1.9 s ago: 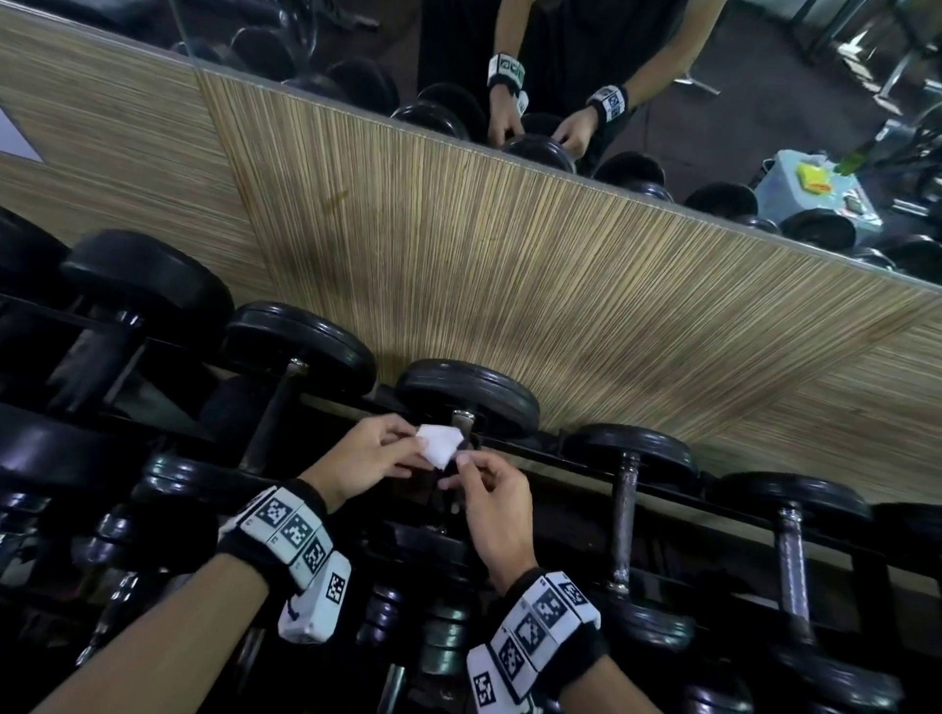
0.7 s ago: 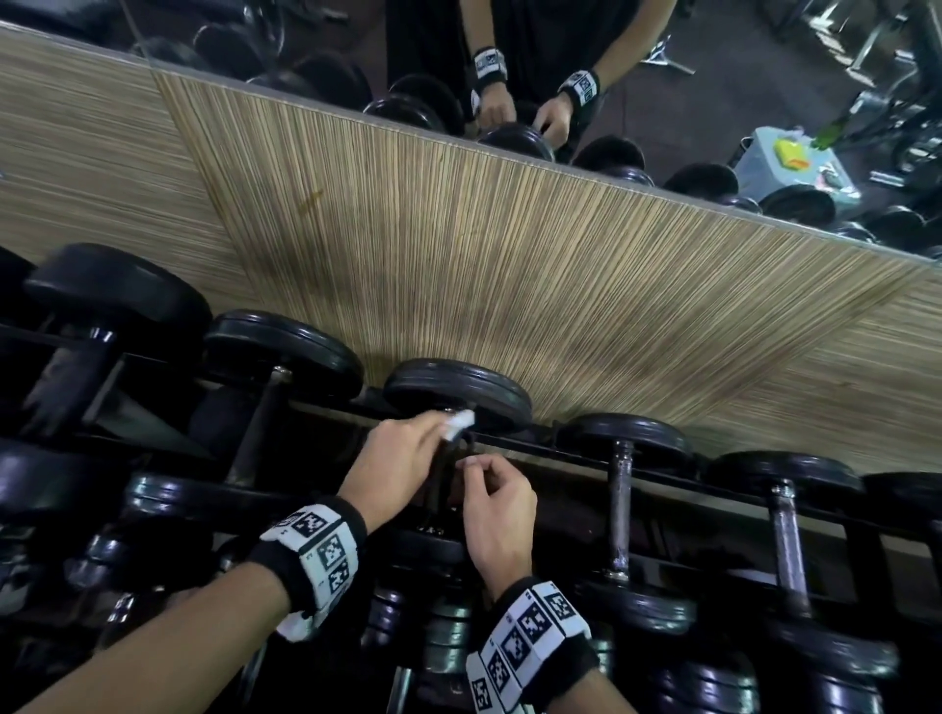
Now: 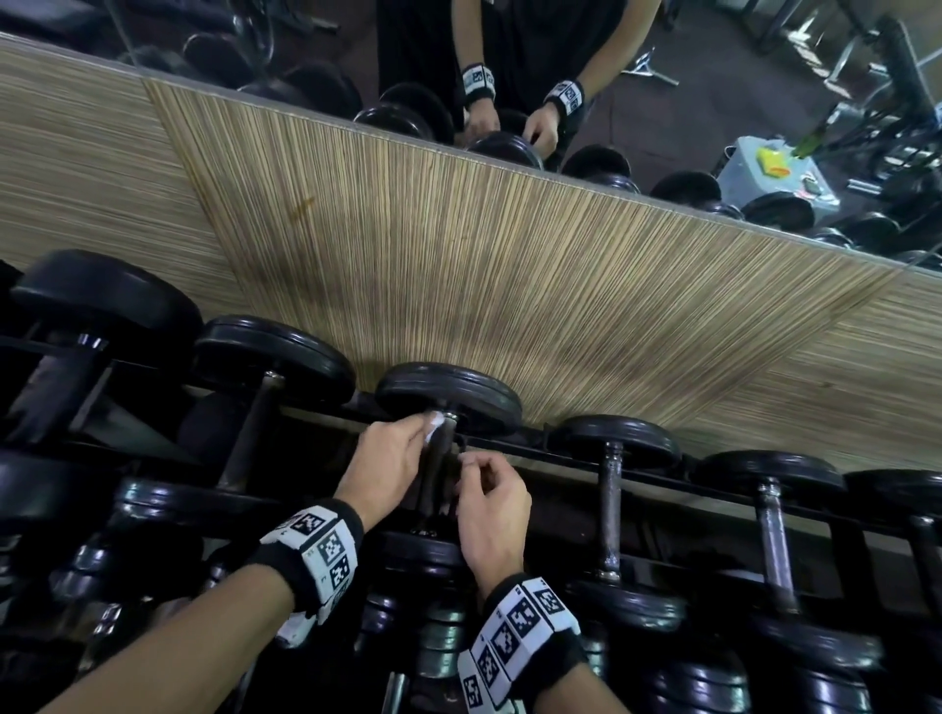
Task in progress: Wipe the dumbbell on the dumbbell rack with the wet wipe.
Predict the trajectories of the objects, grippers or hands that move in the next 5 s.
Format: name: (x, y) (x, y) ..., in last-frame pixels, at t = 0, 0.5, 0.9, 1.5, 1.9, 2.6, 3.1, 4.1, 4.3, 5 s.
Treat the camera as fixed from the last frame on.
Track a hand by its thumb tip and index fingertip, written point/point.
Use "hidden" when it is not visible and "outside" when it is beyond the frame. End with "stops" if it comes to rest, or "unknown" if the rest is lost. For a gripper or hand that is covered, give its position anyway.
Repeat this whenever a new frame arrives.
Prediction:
white wet wipe: (434, 423) (476, 453) (462, 430) (454, 433) (463, 434) (458, 462) (457, 456) (448, 512) stops
left hand: (435, 422)/(444, 422) (358, 422)/(355, 422) (199, 422)/(215, 427) (194, 425)/(214, 434) (191, 423)/(211, 435) stops
right hand: (472, 459)/(460, 456) (474, 453)/(473, 466) (459, 425)/(460, 457) (459, 431)/(449, 429) (453, 430)/(446, 448) (459, 463)/(447, 477) (454, 464)/(428, 464) (446, 510)/(441, 524) (440, 516)/(433, 525) (447, 514)/(440, 523)

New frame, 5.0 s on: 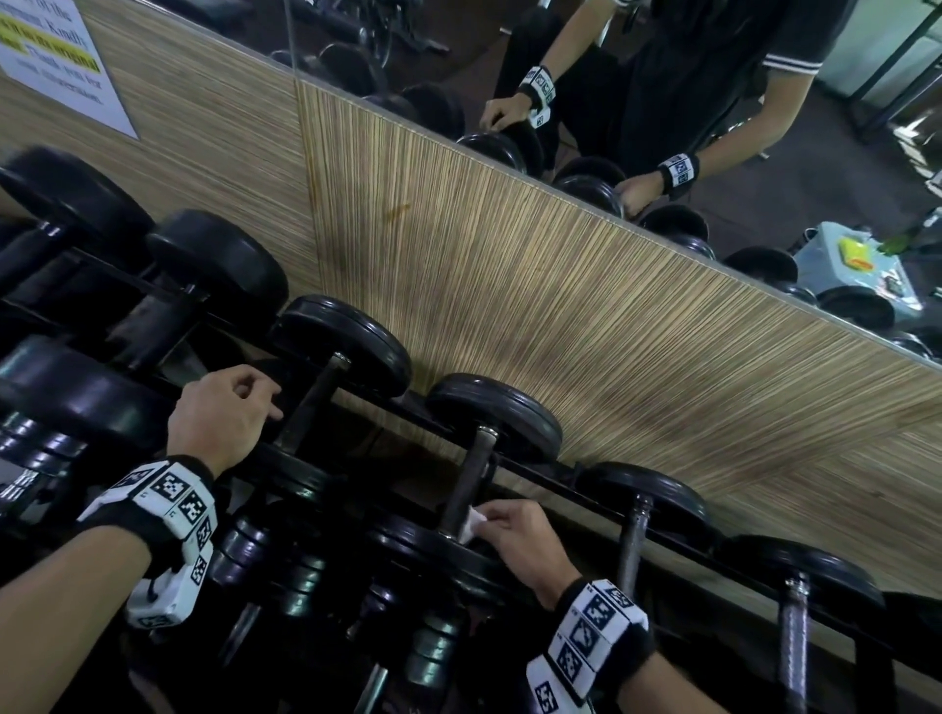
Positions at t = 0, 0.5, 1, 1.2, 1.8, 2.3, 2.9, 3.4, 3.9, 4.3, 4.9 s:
white wet wipe: (471, 524) (492, 453) (489, 439) (470, 456) (473, 437) (451, 511) (467, 440) (457, 451) (460, 452) (448, 476) (450, 459)
left hand: (264, 380)/(279, 394) (264, 379)/(278, 393) (261, 382)/(277, 396) (261, 382)/(276, 396) (262, 382)/(277, 396) (413, 469)/(427, 429) (461, 450)/(464, 458) (457, 452)/(461, 447) (460, 453)/(474, 463) (448, 467)/(462, 478) (449, 462)/(463, 466)
right hand: (471, 525)/(462, 532) (491, 455)/(487, 469) (493, 438)/(490, 444) (466, 458)/(463, 462) (468, 430)/(478, 456) (457, 510)/(455, 524) (636, 589)/(623, 595) (645, 588)/(632, 591) (648, 592)/(633, 592) (652, 594)/(638, 593) (652, 590)/(643, 584)

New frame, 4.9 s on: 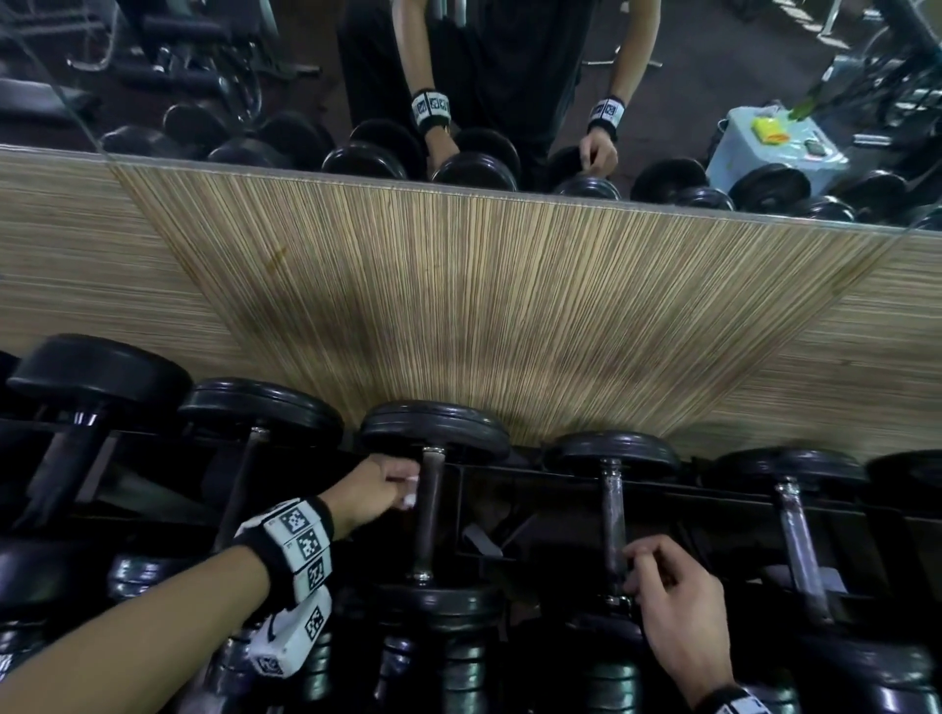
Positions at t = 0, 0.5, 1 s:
white wet wipe: (408, 492) (407, 499) (404, 530)
left hand: (407, 495)/(422, 494) (404, 500)/(419, 497) (411, 524)/(423, 529)

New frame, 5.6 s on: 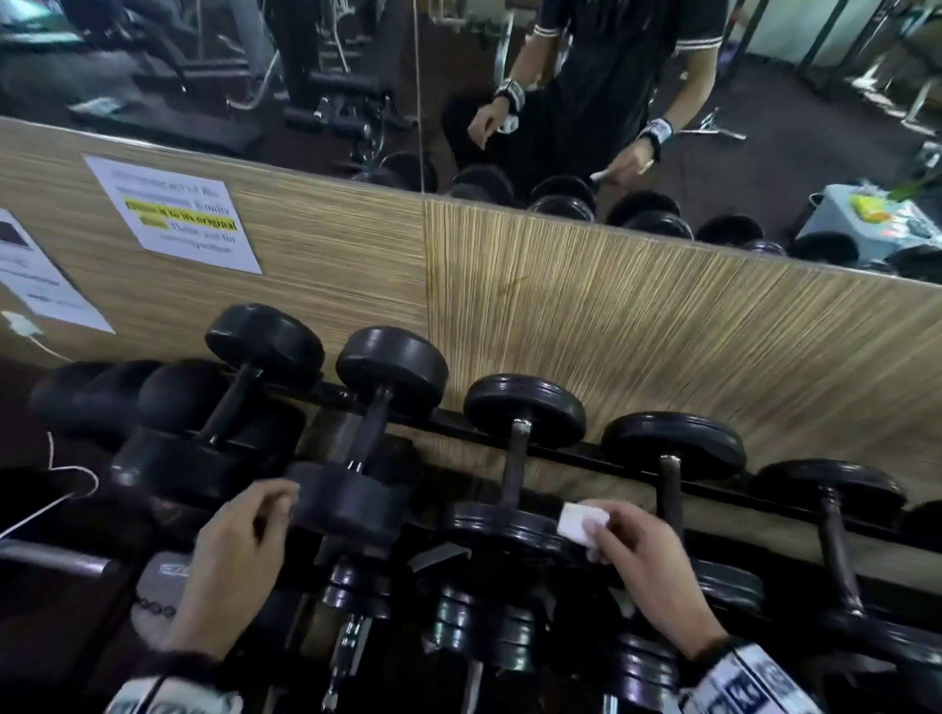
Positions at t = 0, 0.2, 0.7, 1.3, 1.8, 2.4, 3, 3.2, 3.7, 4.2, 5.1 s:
white wet wipe: hidden (555, 497) (525, 501) (499, 501) (498, 500) (497, 498) (527, 507) (515, 497) (520, 493) (511, 495) (496, 499)

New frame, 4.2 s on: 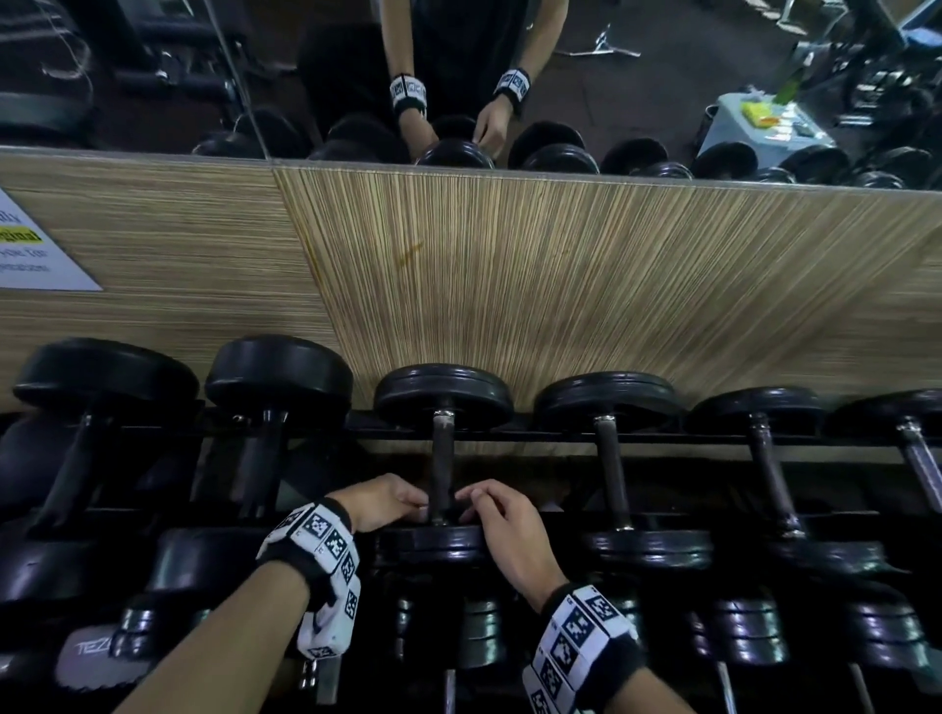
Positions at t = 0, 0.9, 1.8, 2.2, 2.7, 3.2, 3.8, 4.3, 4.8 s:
white wet wipe: (442, 504) (427, 509) (442, 507) (480, 469) (460, 429) (419, 438) (460, 424) (449, 423) (467, 441)
left hand: (431, 519)/(435, 530) (419, 510)/(429, 516) (437, 512)/(443, 513) (413, 480)/(427, 484) (397, 483)/(419, 488) (396, 485)/(418, 494) (389, 487)/(414, 496) stops
right hand: (475, 491)/(455, 501) (479, 497)/(455, 506) (472, 497)/(455, 500) (484, 463)/(481, 469) (455, 429)/(449, 449) (427, 432)/(420, 443) (458, 423)/(449, 441) (454, 427)/(440, 422) (481, 430)/(472, 449)

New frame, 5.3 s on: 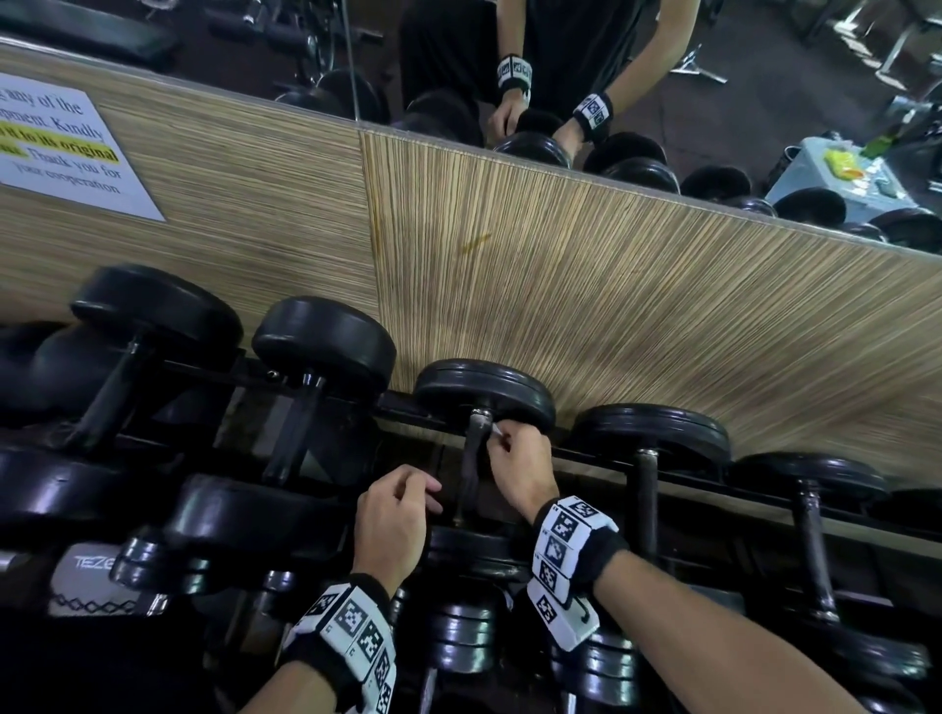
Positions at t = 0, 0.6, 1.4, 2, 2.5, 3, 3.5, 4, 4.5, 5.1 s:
white wet wipe: (496, 430) (462, 443) (461, 426) (447, 440) (480, 419) (454, 429) (459, 424) (487, 454) (510, 456) (497, 442)
left hand: (418, 479)/(442, 493) (437, 473)/(455, 462) (458, 419)/(469, 431) (443, 434)/(451, 439) (479, 428)/(488, 420) (442, 436)/(442, 451) (455, 421)/(461, 414) (486, 447)/(486, 448) (292, 435)/(297, 426) (288, 433)/(283, 430)
right hand: (492, 434)/(485, 451) (471, 440)/(458, 428) (510, 471)/(493, 471) (508, 475)/(490, 476) (507, 474)/(490, 475) (507, 477)/(490, 477) (509, 475)/(491, 476) (491, 459)/(491, 443) (510, 451)/(509, 454) (495, 447)/(486, 461)

